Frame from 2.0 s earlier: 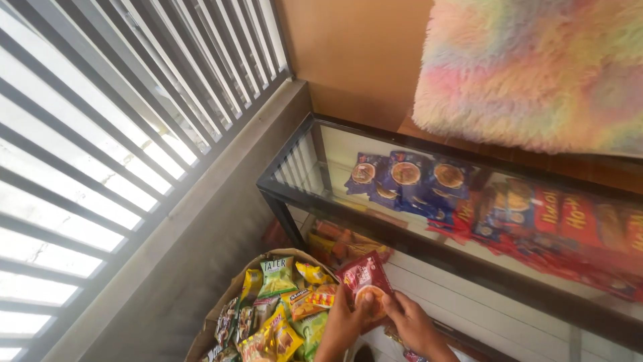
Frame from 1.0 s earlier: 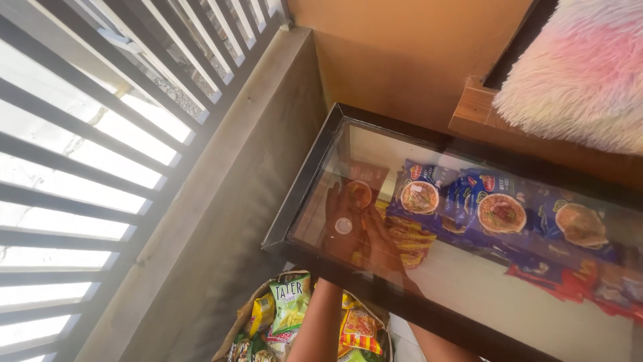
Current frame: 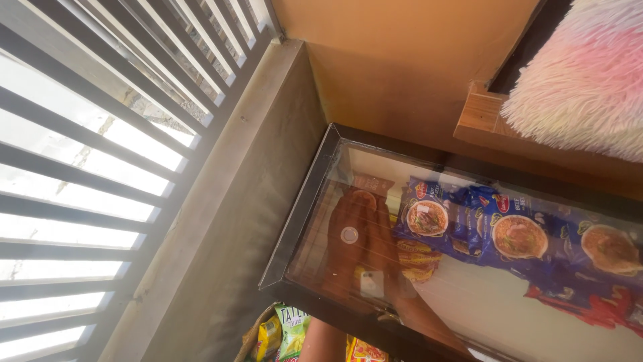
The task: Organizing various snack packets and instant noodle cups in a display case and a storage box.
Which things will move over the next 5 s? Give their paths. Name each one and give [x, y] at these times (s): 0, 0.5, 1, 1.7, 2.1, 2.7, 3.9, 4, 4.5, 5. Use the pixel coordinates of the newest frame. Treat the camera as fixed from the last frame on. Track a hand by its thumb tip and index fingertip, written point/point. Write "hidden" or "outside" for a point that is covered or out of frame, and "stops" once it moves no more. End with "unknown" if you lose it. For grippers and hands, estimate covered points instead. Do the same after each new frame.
left hand: [337, 221]/[335, 205] [361, 233]/[359, 212] [455, 330]/[451, 308] outside outside outside unknown
right hand: [356, 250]/[366, 216] [372, 290]/[381, 256] [450, 359]/[464, 330] outside outside outside outside unknown

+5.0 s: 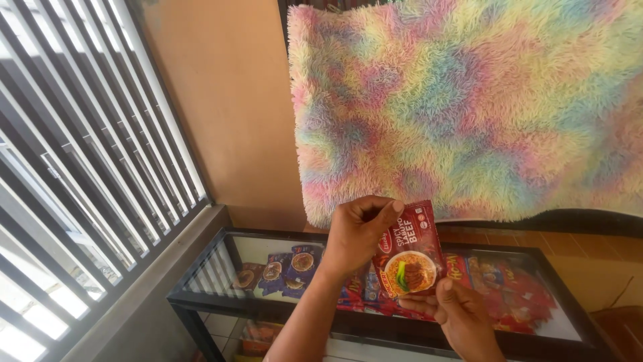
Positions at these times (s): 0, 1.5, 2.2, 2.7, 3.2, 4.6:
red spicy beef noodle packet: [408, 251] [231, 353] [228, 261] [242, 257] [240, 253] hidden
left hand: [399, 206]/[401, 211] outside [229, 289]/[228, 282] [231, 289]/[228, 282] [236, 284]/[233, 277] outside
right hand: [447, 282]/[417, 280] outside/[247, 355] [240, 300]/[240, 276] [250, 295]/[247, 275] [250, 294]/[244, 275] outside

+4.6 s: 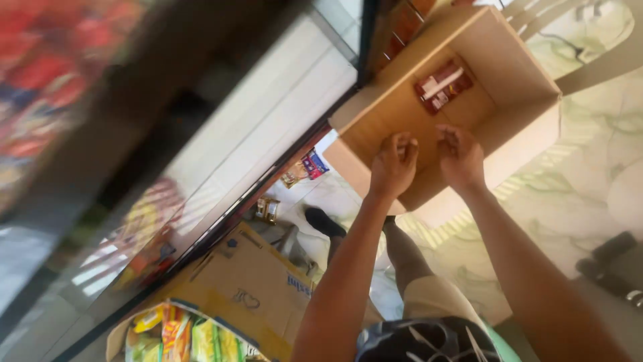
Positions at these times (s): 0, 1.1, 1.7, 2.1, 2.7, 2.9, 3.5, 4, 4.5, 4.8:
red spicy beef noodle packet: [443, 85] [442, 93] [453, 114] [421, 191] hidden hidden hidden hidden outside outside
left hand: [416, 141]/[407, 135] [426, 104]/[421, 89] [453, 101]/[432, 93] [390, 168]/[401, 148] unknown
right hand: [441, 140]/[438, 128] [436, 109]/[447, 108] [449, 144]/[462, 124] [462, 209]/[469, 173] unknown

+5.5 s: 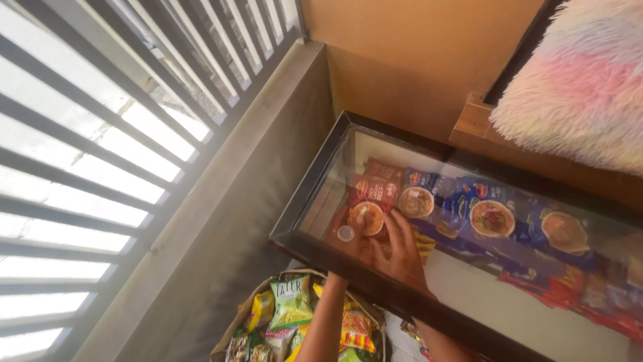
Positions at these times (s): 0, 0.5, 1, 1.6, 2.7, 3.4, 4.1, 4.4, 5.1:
red spicy beef noodle packet: [370, 208] [385, 178] [381, 177] [373, 177] stops
left hand: [360, 219]/[349, 207] [365, 179]/[356, 168] [376, 181]/[366, 166] [397, 352]/[389, 336] outside outside unknown
right hand: [372, 244]/[385, 214] [385, 202]/[389, 176] [390, 202]/[392, 186] outside outside outside outside outside unknown

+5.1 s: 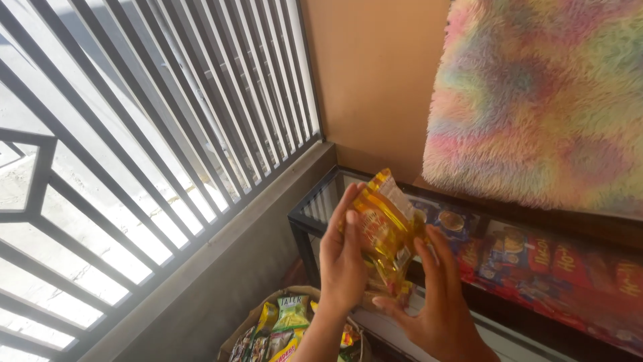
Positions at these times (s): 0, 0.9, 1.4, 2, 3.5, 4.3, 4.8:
Oishi Crispy Patata snack bag: [385, 227] [332, 301] [338, 271] [337, 229] [332, 233] stops
yellow Loaded snack bag: [284, 360] [284, 360] [284, 360] [284, 360] [284, 360] [284, 361] [272, 305]
left hand: [352, 212]/[355, 186] [313, 308]/[314, 303] [339, 263]/[330, 249] [342, 250]/[333, 236] [301, 325]/[295, 318] outside [255, 294]/[264, 293]
right hand: [382, 290]/[412, 243] [343, 311]/[355, 305] [351, 273]/[354, 272] [341, 243]/[345, 237] [318, 316]/[319, 314] outside [288, 321]/[291, 306]

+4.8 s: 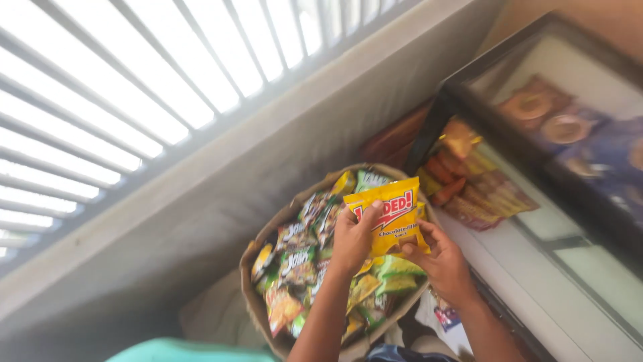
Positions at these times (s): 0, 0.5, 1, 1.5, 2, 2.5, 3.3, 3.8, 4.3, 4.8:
yellow Loaded snack bag: [388, 216] [640, 188] outside outside outside outside [495, 174] [507, 156] [515, 149] [514, 145]
left hand: [378, 204]/[385, 202] outside unknown
right hand: [407, 245]/[409, 223] [640, 258]/[638, 219] outside outside outside outside [489, 197]/[501, 187] [501, 166]/[511, 177] [511, 158]/[532, 148] [508, 157]/[535, 145]

